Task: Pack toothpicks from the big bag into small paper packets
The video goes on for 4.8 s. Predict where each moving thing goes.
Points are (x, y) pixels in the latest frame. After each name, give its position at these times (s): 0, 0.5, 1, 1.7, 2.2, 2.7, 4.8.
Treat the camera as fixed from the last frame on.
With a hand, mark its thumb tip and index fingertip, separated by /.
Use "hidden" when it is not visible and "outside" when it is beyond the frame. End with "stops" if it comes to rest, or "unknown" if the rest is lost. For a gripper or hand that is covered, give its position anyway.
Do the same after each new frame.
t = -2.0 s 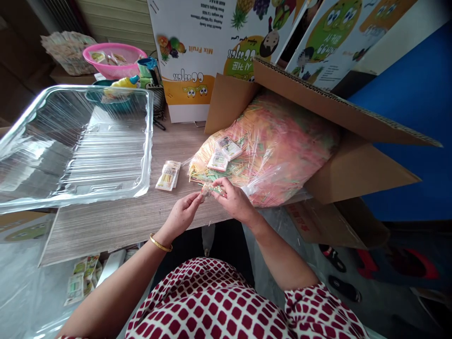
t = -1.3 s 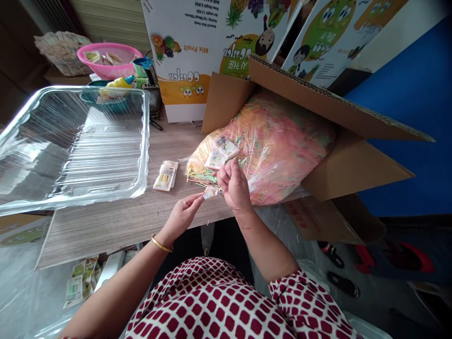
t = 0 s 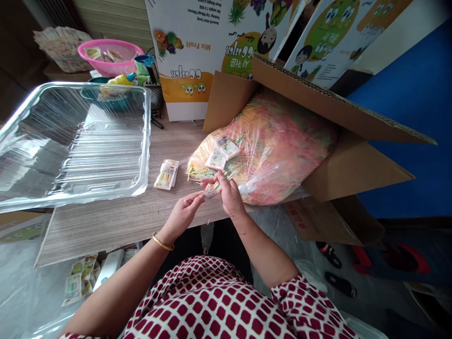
small printed packet: (210, 190) (205, 196) (204, 201) (196, 198) (189, 191) (193, 195) (166, 178)
stack of empty paper packets: (228, 147) (228, 147) (228, 147) (228, 147) (228, 147) (228, 147) (242, 134)
left hand: (207, 195)/(214, 191) (202, 192)/(209, 190) (203, 200)/(208, 193) (201, 204)/(202, 195) (184, 192)/(194, 184) (191, 193)/(200, 190) (215, 177)/(216, 169)
right hand: (219, 171)/(214, 182) (208, 178)/(197, 179) (203, 189)/(198, 187) (198, 196)/(193, 179) (203, 180)/(201, 183) (198, 189)/(198, 188) (241, 140)/(242, 141)

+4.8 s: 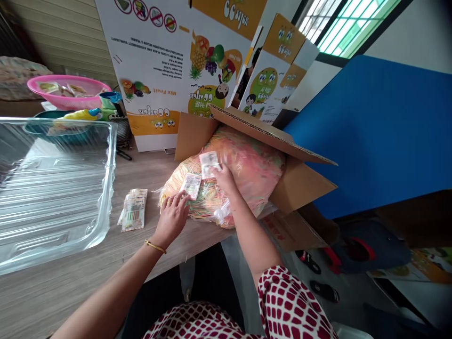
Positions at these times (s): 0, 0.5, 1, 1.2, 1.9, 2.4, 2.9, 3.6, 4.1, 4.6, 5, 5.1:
small printed packet: hidden hidden hidden hidden hidden hidden hidden (206, 177) (206, 180) (183, 218) (144, 224) (136, 230)
stack of empty paper packets: (209, 165) (238, 172) (234, 176) (234, 176) (234, 176) (234, 175) (219, 163) (219, 172) stops
stack of empty paper packets: (191, 186) (192, 186) (191, 187) (190, 188) (208, 169) stops
left hand: (189, 206)/(190, 198) (187, 195)/(181, 185) unknown
right hand: (211, 168)/(212, 168) (237, 175)/(244, 170) (196, 180)/(192, 174) (194, 183)/(194, 182) (213, 163)/(209, 159) (232, 175)/(234, 175) (221, 163)/(224, 157) (207, 182)/(207, 182) (209, 180)/(206, 180) (189, 207)/(190, 209) (192, 213)/(190, 215) (185, 213)/(180, 215)

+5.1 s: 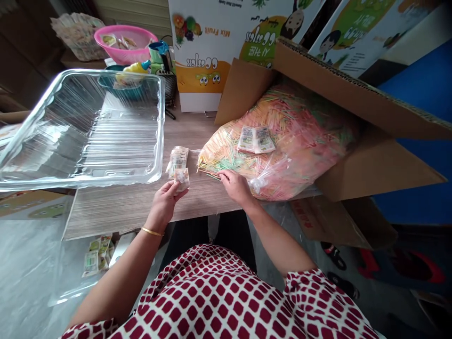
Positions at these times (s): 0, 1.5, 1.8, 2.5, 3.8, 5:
small printed packet: (182, 178) (200, 182) (214, 165) hidden (196, 195) (201, 207)
left hand: (182, 181)/(182, 183) (203, 163)/(208, 173) (222, 150)/(220, 157) unknown
right hand: (222, 174)/(217, 175) (219, 157)/(218, 160) (220, 157)/(217, 161) (212, 159)/(206, 158) (217, 147)/(216, 151) unknown

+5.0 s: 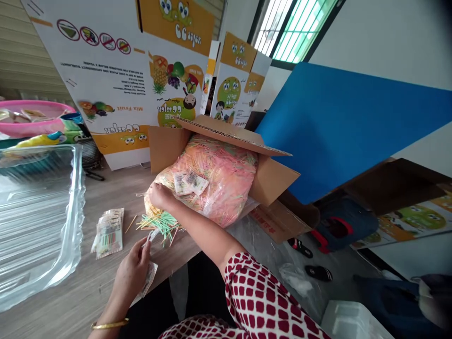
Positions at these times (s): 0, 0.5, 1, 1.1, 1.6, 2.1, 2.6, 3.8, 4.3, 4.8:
small printed packet: (148, 278) (144, 284) (115, 286) (109, 286) (109, 257) (147, 243) (146, 240) (149, 232) (156, 230) (158, 231)

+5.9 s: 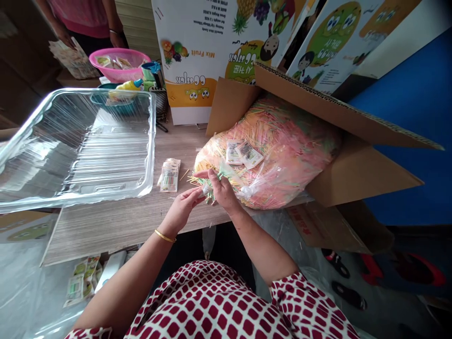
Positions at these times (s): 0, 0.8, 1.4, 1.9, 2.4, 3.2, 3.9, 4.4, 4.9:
small printed packet: (207, 189) (203, 191) (204, 190) (203, 192) (204, 192) (190, 178) (170, 177) (168, 181) (168, 181)
small bunch of toothpicks: (215, 181) (204, 192) hidden hidden hidden hidden hidden hidden hidden
left hand: (202, 189)/(208, 188) (199, 191)/(205, 188) (199, 190)/(205, 191) (199, 193)/(206, 192) (199, 192)/(206, 192) (183, 198)/(181, 190) (188, 202)/(184, 189) stops
right hand: (210, 169)/(196, 177) (206, 174)/(198, 169) (217, 166)/(212, 166) (208, 174)/(202, 179) (204, 177)/(197, 179) (192, 175)/(194, 178) (180, 172)/(178, 173) (225, 162)/(224, 166) unknown

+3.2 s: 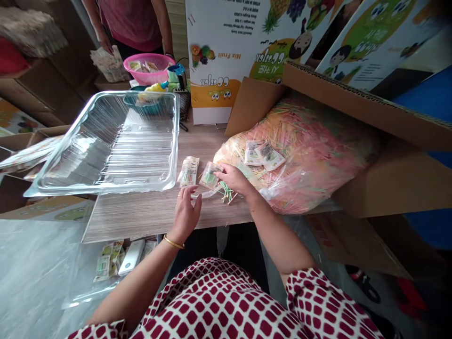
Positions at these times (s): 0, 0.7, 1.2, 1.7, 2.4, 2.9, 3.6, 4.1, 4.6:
small printed packet: (210, 176) (189, 174) (188, 178) stops
small printed packet: hidden hidden hidden hidden hidden (253, 149) (257, 133) (236, 184) (209, 185)
left hand: (202, 195)/(200, 187) (205, 199)/(201, 186) (205, 201)/(201, 187) (203, 200)/(202, 188) (216, 205)/(222, 195) (227, 208)/(236, 198) (260, 191)/(261, 171) (239, 181)/(242, 185) (211, 187)/(211, 189)
right hand: (211, 173)/(212, 176) (199, 170)/(197, 171) (245, 163)/(243, 166) unknown

